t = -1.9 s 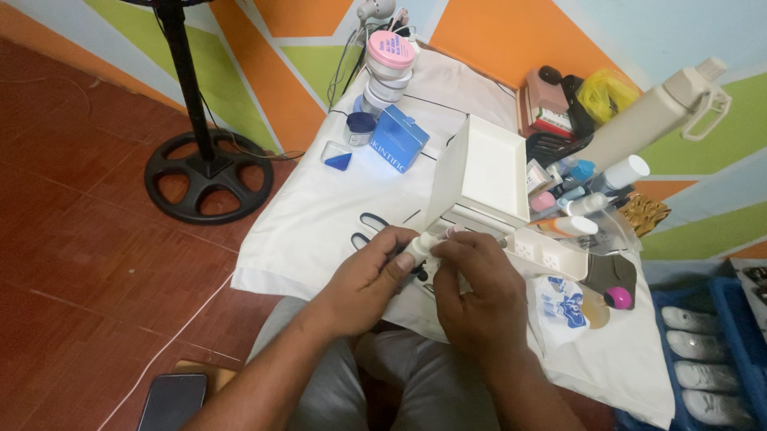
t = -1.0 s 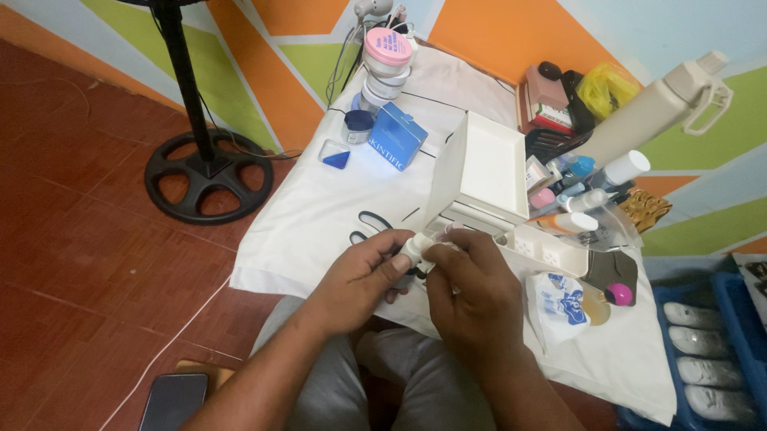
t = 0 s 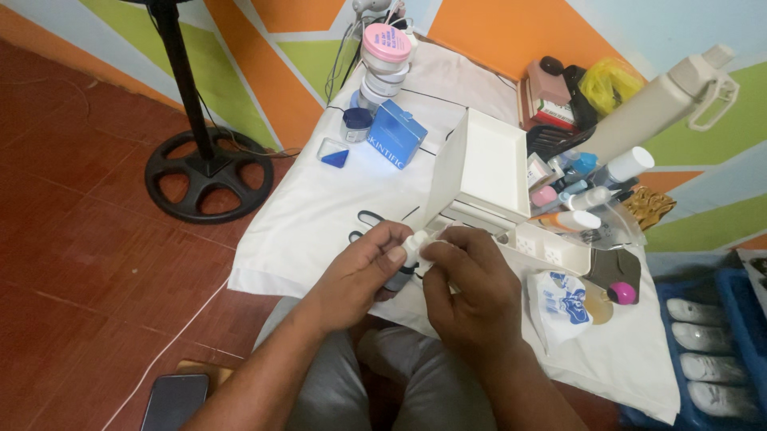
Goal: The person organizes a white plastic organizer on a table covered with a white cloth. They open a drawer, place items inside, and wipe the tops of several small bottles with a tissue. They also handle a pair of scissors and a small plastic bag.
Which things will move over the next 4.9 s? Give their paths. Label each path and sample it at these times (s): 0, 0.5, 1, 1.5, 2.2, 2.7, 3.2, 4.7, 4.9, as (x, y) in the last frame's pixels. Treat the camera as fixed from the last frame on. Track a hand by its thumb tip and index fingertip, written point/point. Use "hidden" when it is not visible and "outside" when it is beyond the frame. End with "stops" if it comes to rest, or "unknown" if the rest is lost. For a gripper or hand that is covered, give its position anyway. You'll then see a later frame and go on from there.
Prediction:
small dark bottle with white spray top: (404, 263) (399, 261) (397, 259) (396, 258) (378, 241) (465, 267) (489, 274) (457, 219) (474, 216)
crumpled white tissue: (425, 251) (413, 239) (415, 243) (414, 244) (388, 288) (380, 362) (398, 356) (485, 300) (485, 300)
left hand: (400, 250)/(417, 243) (396, 229)/(412, 236) (394, 219)/(405, 243) (385, 207)/(410, 238) (388, 233)/(385, 240) (447, 265)/(426, 246) (445, 260)/(427, 244) (387, 189)/(383, 160) (414, 183)/(410, 153)
right hand: (439, 263)/(429, 249) (422, 264)/(419, 248) (420, 262)/(422, 252) (416, 260)/(419, 251) (393, 294)/(397, 286) (383, 363)/(385, 358) (401, 359)/(404, 354) (489, 298)/(489, 292) (490, 296)/(490, 292)

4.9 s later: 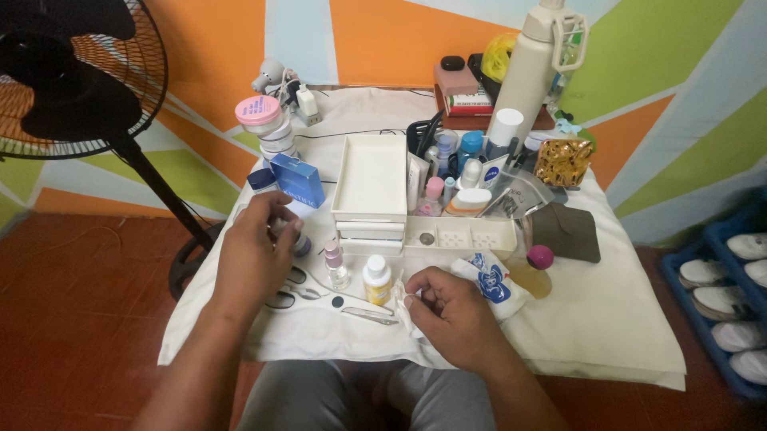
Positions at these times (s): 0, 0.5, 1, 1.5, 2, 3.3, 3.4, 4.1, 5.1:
small dark bottle with white spray top: (295, 243) (328, 241) (328, 241) (328, 241) (328, 241) (328, 241) (328, 241) (328, 241) (309, 239)
small yellow bottle with white cap: (376, 280) (376, 280) (376, 280) (376, 280) (385, 284) (421, 223) stops
small clear spray bottle with mauve top: (336, 263) (336, 263) (336, 263) (336, 263) (336, 263) (336, 263) (337, 265) (449, 232) (451, 222)
left hand: (297, 225)/(284, 201) (307, 211)/(274, 186) (412, 229)/(404, 183) (379, 292)/(384, 247) (368, 279)/(388, 277) (341, 262)/(342, 232) (348, 275)/(344, 256) (453, 223)/(446, 211) (305, 238)/(300, 224)

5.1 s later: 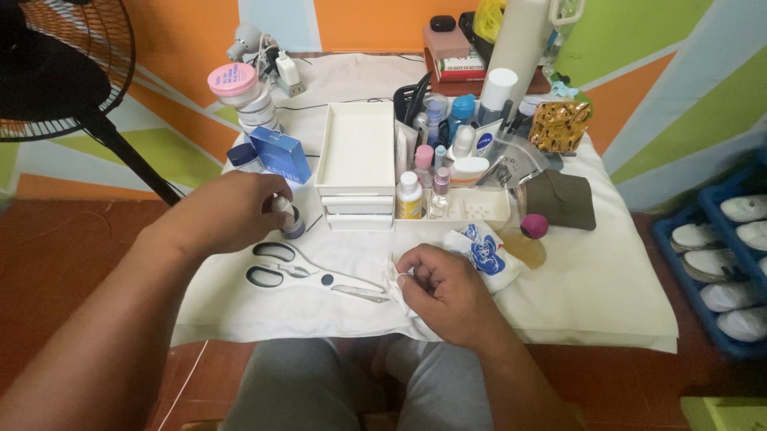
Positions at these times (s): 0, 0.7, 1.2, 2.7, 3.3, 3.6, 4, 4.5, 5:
small dark bottle with white spray top: (289, 219) (471, 192) hidden (466, 208) stops
crumpled white tissue: (397, 287) (409, 293) (410, 286) (332, 284) stops
small clear plastic bag with label: (515, 162) (515, 162) (515, 162) (512, 159) (518, 153) (506, 170) (406, 233) (359, 255) (335, 236)
left hand: (287, 218)/(282, 203) (455, 204)/(465, 181) (493, 201)/(494, 183) (379, 285)/(369, 258) (374, 285)/(364, 260) (374, 279)/(359, 254) (353, 271)/(350, 253) (337, 262)/(339, 265) (307, 252)/(319, 258)
right hand: (401, 283)/(402, 277) (403, 285)/(404, 281) (405, 288)/(406, 279) (527, 161)/(550, 146) (563, 138)/(573, 138) (563, 154)/(563, 160) (469, 208)/(471, 212) (419, 229)/(421, 234) (377, 261)/(379, 259)

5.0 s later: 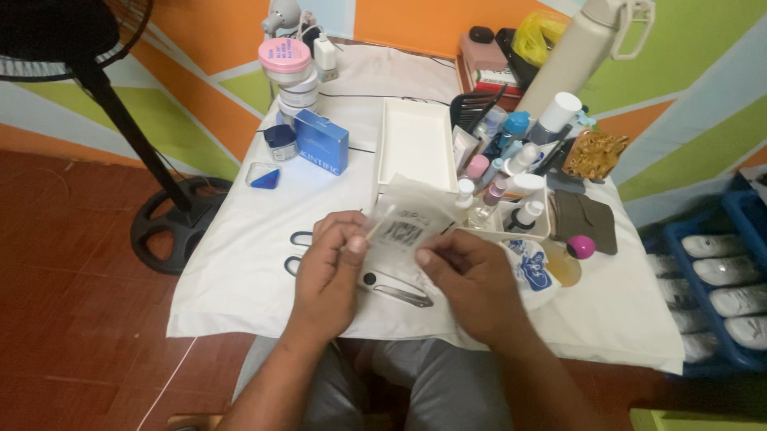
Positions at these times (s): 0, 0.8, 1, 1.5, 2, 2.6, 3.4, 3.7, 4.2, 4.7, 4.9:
white scissors with black-lined handles: (366, 278) (367, 250) (386, 212) (678, 103) (566, 139) (532, 146) (548, 133) (684, 97) (677, 258) (635, 269) (652, 267)
small clear plastic bag with label: (405, 227) (293, 211) (299, 207) (370, 209) (370, 213) (369, 214) (380, 220) (369, 232) (390, 230) (423, 221) (433, 217)
left hand: (364, 240)/(369, 248) (276, 246)/(288, 227) (278, 241)/(292, 224) (332, 227)/(330, 233) (333, 229)/(334, 236) (333, 229)/(334, 236) (345, 228)/(337, 235) (339, 223)/(333, 227) (352, 237)/(323, 210) (365, 238)/(342, 207) (374, 239)/(350, 206)
right hand: (422, 258)/(422, 255) (371, 272)/(378, 256) (384, 248)/(402, 236) (618, 129)/(629, 121) (549, 166)/(546, 162) (551, 160)/(552, 154) (575, 108)/(578, 113) outside (700, 224)/(684, 226) (628, 245)/(631, 240) (638, 248)/(637, 242)

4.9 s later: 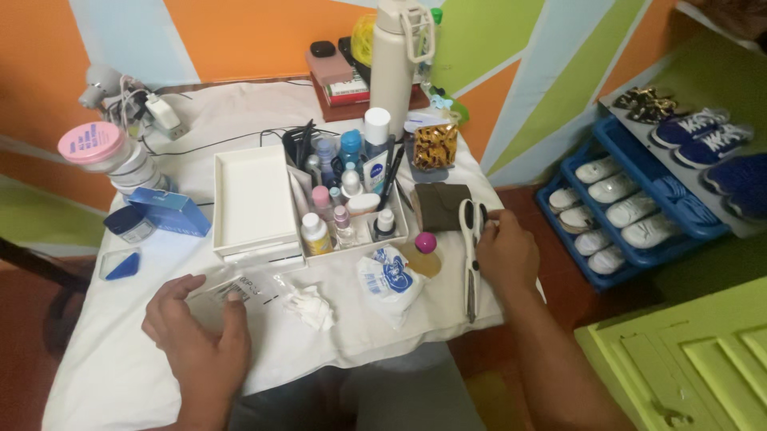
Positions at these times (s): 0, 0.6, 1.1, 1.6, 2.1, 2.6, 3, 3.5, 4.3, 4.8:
white scissors with black-lined handles: (471, 254) (460, 249) (467, 215) stops
small clear plastic bag with label: (234, 295) (212, 286) (204, 295) (196, 303) (200, 296) (202, 299) (194, 284) stops
orange tube with white oval cap: (362, 205) (362, 205) (362, 205) (362, 208) (372, 194) (381, 200) (376, 205) (363, 202) (357, 210) (354, 191)
left hand: (237, 301)/(199, 281) (236, 300)/(198, 280) (233, 300)/(196, 281) (236, 300)/(209, 283) (241, 299)/(218, 283) (240, 298)/(218, 283) (249, 305)/(224, 280) (313, 245)/(322, 218) (328, 267)/(330, 214) (337, 245)/(335, 199)
right hand: (489, 224)/(490, 217) (485, 221)/(488, 215) (493, 216)/(497, 210) (363, 225)/(363, 197) (378, 205)/(381, 185) (401, 217)/(398, 187) (390, 218)/(390, 193) (376, 215)/(376, 190) (368, 227)/(360, 208) (365, 203)/(365, 190)

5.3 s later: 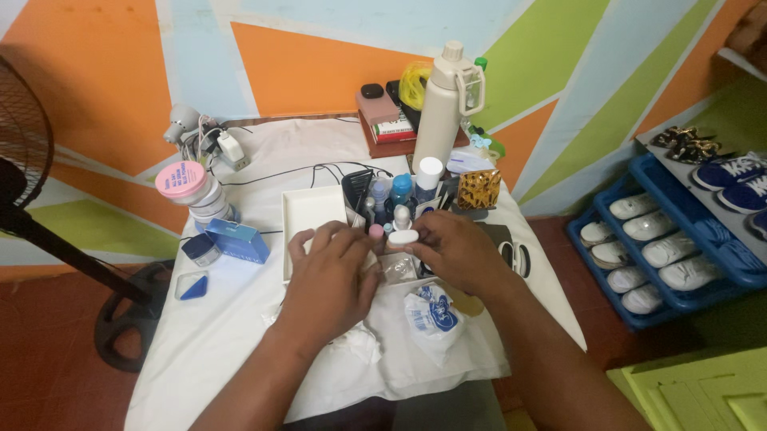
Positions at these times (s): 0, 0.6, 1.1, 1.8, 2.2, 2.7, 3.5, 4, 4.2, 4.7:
white scissors with black-lined handles: (515, 261) (515, 261) (515, 261) (515, 261) (515, 261) (516, 297) (496, 176) (430, 195) (408, 197) (389, 204)
left hand: (376, 274)/(374, 246) (371, 289)/(369, 279) (372, 291)/(370, 280) (407, 263)/(394, 249) (403, 264)/(391, 249) (352, 279)/(337, 249) (324, 292)/(286, 257) (320, 292)/(289, 257) stops
right hand: (406, 250)/(416, 235) (422, 262)/(430, 239) (443, 280)/(448, 258) (428, 261)/(433, 251) (485, 250)/(498, 240) (505, 296)/(534, 264) (490, 165)/(505, 152) (418, 188)/(464, 152) (393, 194)/(456, 152) (381, 196)/(407, 161)

